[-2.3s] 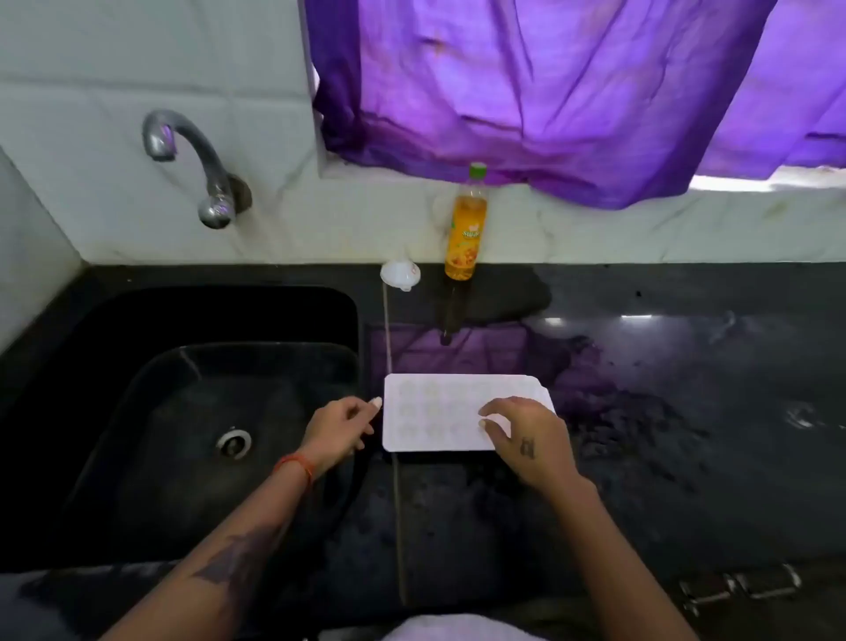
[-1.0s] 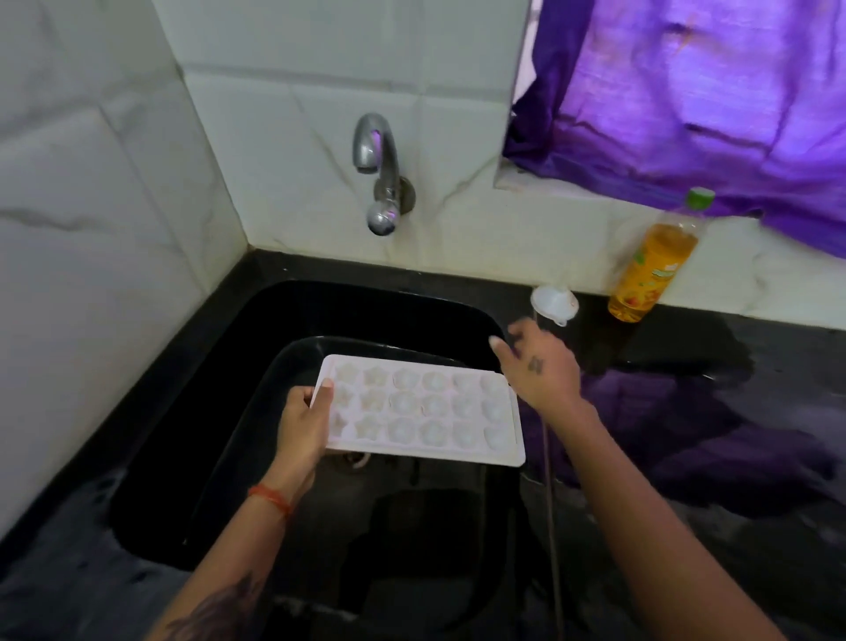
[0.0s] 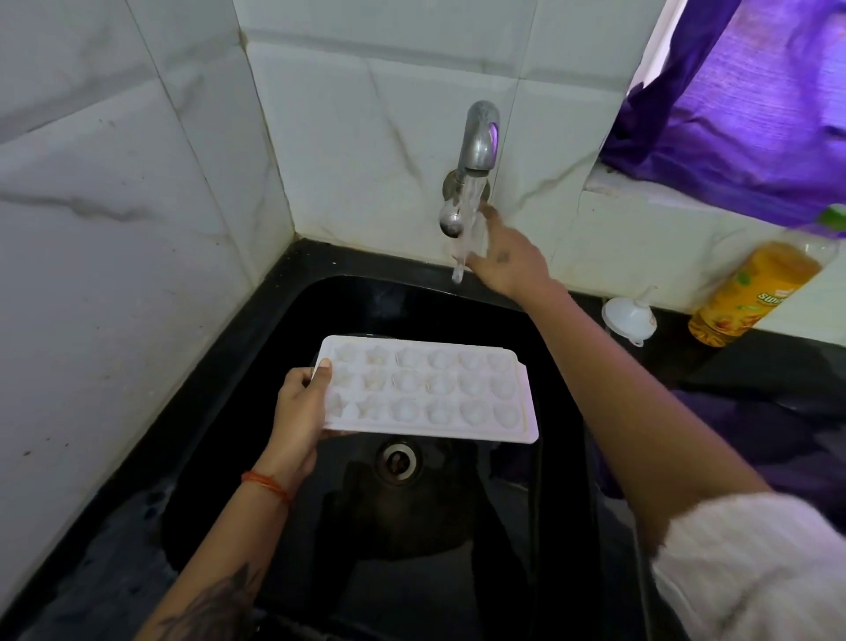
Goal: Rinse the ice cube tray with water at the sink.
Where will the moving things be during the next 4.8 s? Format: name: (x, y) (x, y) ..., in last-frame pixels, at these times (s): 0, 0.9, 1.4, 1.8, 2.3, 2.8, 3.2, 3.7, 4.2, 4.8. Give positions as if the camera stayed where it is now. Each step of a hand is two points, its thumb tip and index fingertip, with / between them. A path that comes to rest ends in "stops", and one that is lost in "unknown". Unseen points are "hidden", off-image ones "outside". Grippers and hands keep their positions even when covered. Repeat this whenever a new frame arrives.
white ice cube tray: (424, 389) (542, 349) (471, 341) (392, 324) (414, 318) (490, 327) (403, 324) (433, 360) (508, 350) (403, 334)
left hand: (323, 358)/(329, 375) (440, 348)/(455, 336) (387, 311)/(394, 290) (303, 308)/(312, 282) (334, 353)/(333, 324) (399, 317)/(408, 286) (296, 283)/(322, 291) (339, 361)/(349, 340) (415, 362)/(418, 329) (324, 314)/(326, 298)
right hand: (454, 250)/(479, 208) (621, 317)/(626, 305) (549, 343)/(549, 334) (480, 321)/(479, 310) (478, 273)/(476, 251) (566, 325)/(575, 309) (487, 333)/(498, 304) (520, 387)/(514, 372) (595, 360)/(611, 340) (482, 367)/(484, 343)

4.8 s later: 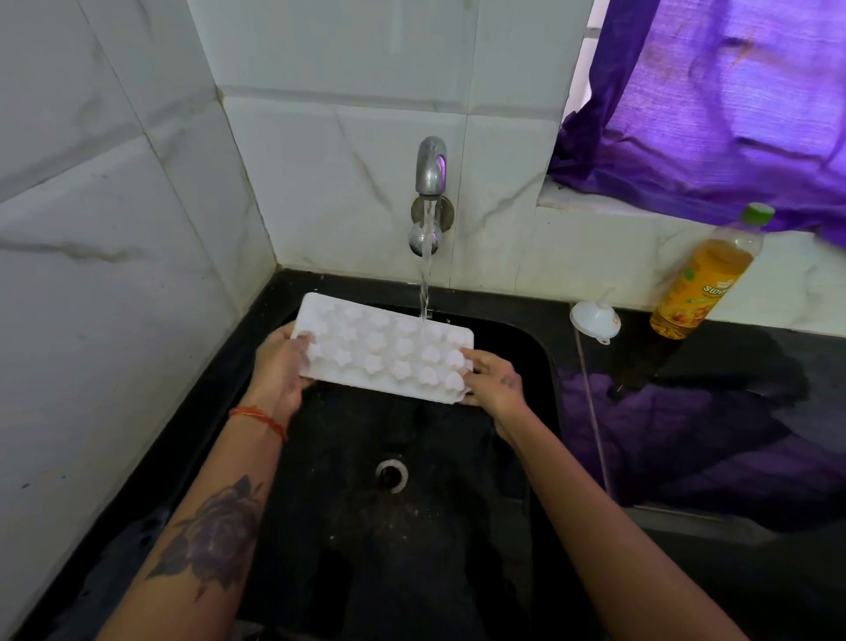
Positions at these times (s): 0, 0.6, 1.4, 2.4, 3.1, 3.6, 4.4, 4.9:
white ice cube tray: (383, 348) (402, 363) (372, 397) (393, 394) (421, 390) (429, 423) (737, 547) (733, 570)
left hand: (307, 335)/(309, 320) (291, 353)/(332, 371) (297, 382)/(305, 369) (324, 392)/(322, 347) (345, 431)/(337, 378) (363, 481)/(341, 407) (649, 530)/(629, 494) (677, 481)/(651, 448)
right hand: (461, 374)/(461, 351) (485, 361)/(478, 333) (435, 258)/(436, 222) (464, 415)/(466, 381) (536, 403)/(519, 382) (551, 440)/(534, 416) outside/(843, 526) outside/(845, 492)

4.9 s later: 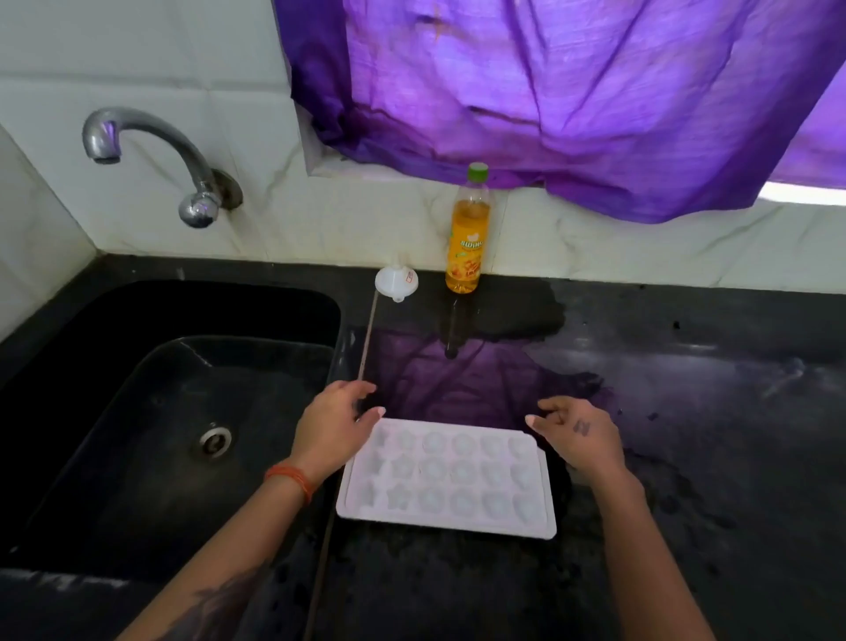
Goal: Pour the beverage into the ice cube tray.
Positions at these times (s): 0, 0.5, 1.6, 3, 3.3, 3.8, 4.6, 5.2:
orange drink bottle: (468, 235) (467, 237) (508, 349) stops
green bottle cap: (477, 172) (477, 174) (524, 286) (520, 281) (519, 281) (522, 284) (522, 281) (547, 263)
left hand: (382, 405)/(373, 382) (447, 391)/(448, 350) (485, 385)/(481, 362) (532, 360)/(498, 308) (532, 362)/(499, 304) (535, 361)/(500, 306) (531, 364)/(498, 303) (535, 364)/(507, 307)
right hand: (525, 413)/(538, 403) (456, 253)/(494, 222) (477, 353)/(521, 320) (505, 278)/(503, 272) (497, 288)/(517, 281) (510, 291)/(509, 277) (507, 292)/(518, 280) (545, 276)/(513, 270)

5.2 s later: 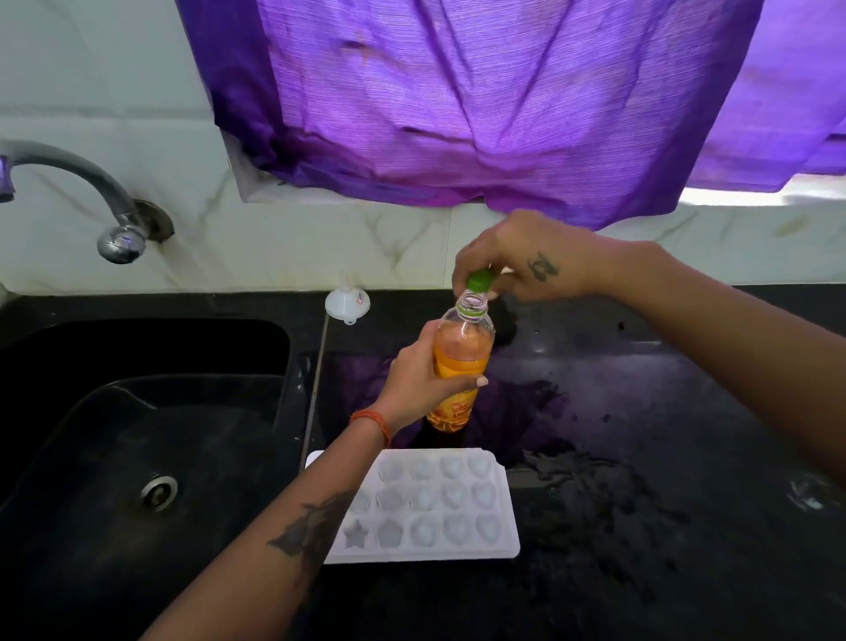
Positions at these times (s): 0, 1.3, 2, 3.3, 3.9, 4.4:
orange drink bottle: (460, 362) (494, 354) (501, 356) (506, 378) (453, 405) (447, 420)
green bottle cap: (480, 279) hidden (535, 423) hidden hidden hidden
small white funnel: (346, 303) (346, 303) (351, 302) (310, 431) (319, 447) (321, 446)
left hand: (485, 378)/(455, 323) (357, 332)/(353, 310) (350, 307)/(343, 293) (330, 454)/(290, 399) (327, 479)/(310, 417) (326, 477)/(314, 418)
right hand: (483, 291)/(451, 287) (466, 377)/(510, 364) (460, 370)/(528, 331) (464, 411)/(523, 337) (447, 448)/(443, 363) (446, 451)/(423, 376)

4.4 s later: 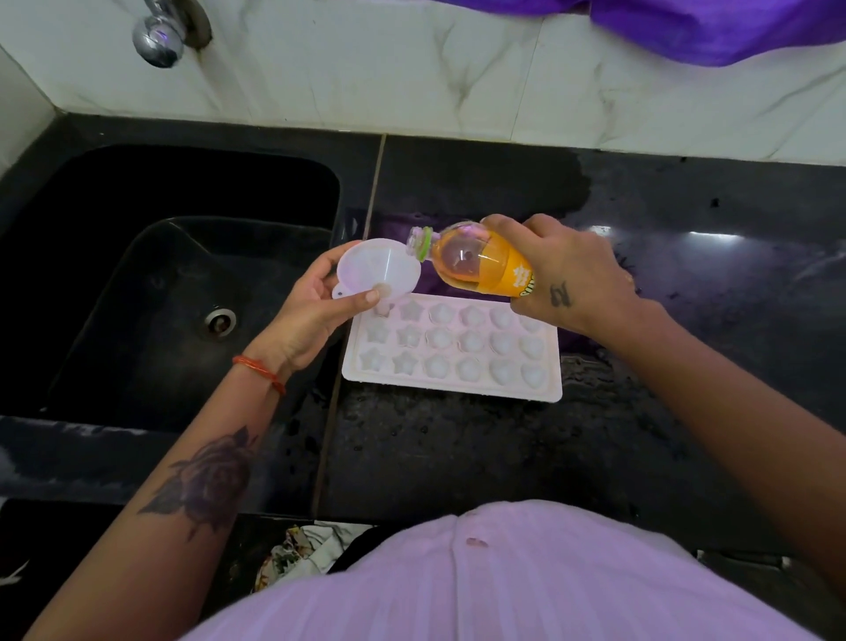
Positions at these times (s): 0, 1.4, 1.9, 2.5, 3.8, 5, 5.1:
orange drink bottle: (509, 264) (510, 269) (538, 279) (540, 272) (575, 288) (588, 295) (593, 298)
small white funnel: (378, 271) (387, 262) (411, 270) (411, 271) (446, 276) (454, 271) (460, 271)
left hand: (382, 302)/(370, 248) (386, 290)/(376, 238) (408, 299)/(401, 249) (409, 299)/(404, 248) (441, 305)/(436, 253) (446, 301)/(443, 247) (453, 300)/(449, 247)
right hand: (503, 297)/(490, 214) (502, 307)/(491, 221) (527, 308)/(515, 230) (529, 297)/(510, 221) (556, 314)/(554, 235) (567, 326)/(568, 242) (574, 331)/(574, 245)

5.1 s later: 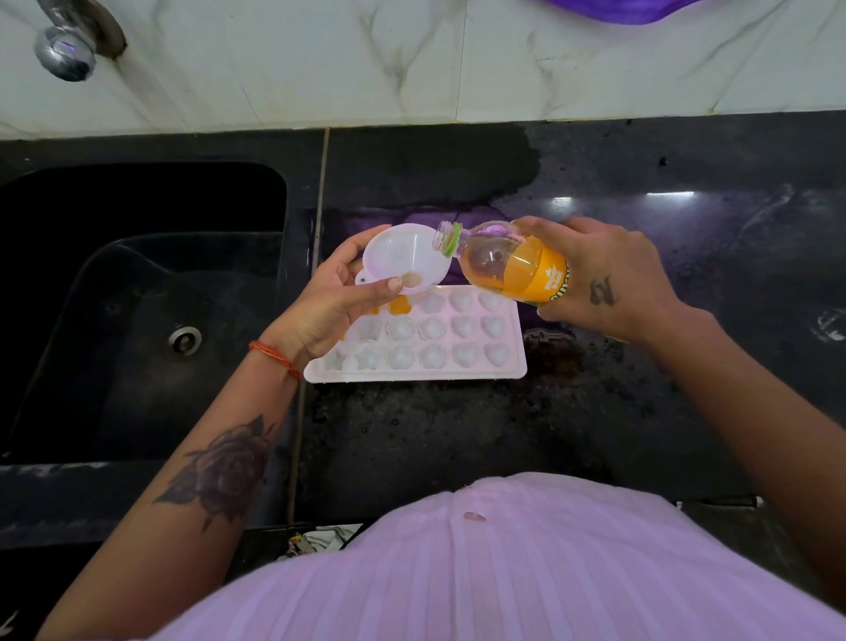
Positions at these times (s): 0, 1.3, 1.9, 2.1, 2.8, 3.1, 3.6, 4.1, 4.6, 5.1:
orange drink bottle: (542, 270) (556, 274) (583, 279) (591, 281) (601, 276) (593, 278) (621, 285) (641, 288) (630, 287) (604, 283)
small white funnel: (406, 259) (428, 262) (450, 259) (455, 261) (462, 260) (465, 258) (491, 258) (500, 262) (501, 260) (476, 254)
left hand: (404, 289)/(396, 236) (421, 291)/(417, 240) (441, 287)/(438, 235) (447, 291)/(444, 238) (455, 288)/(452, 235) (458, 285)/(454, 233) (486, 283)/(481, 228) (491, 287)/(490, 232) (498, 286)/(492, 229) (475, 285)/(459, 234)
right hand: (528, 305)/(517, 219) (549, 305)/(533, 220) (574, 314)/(563, 228) (580, 314)/(572, 224) (586, 301)/(573, 219) (582, 312)/(572, 223) (602, 314)/(601, 228) (620, 308)/(613, 226) (611, 313)/(611, 230) (591, 326)/(586, 226)

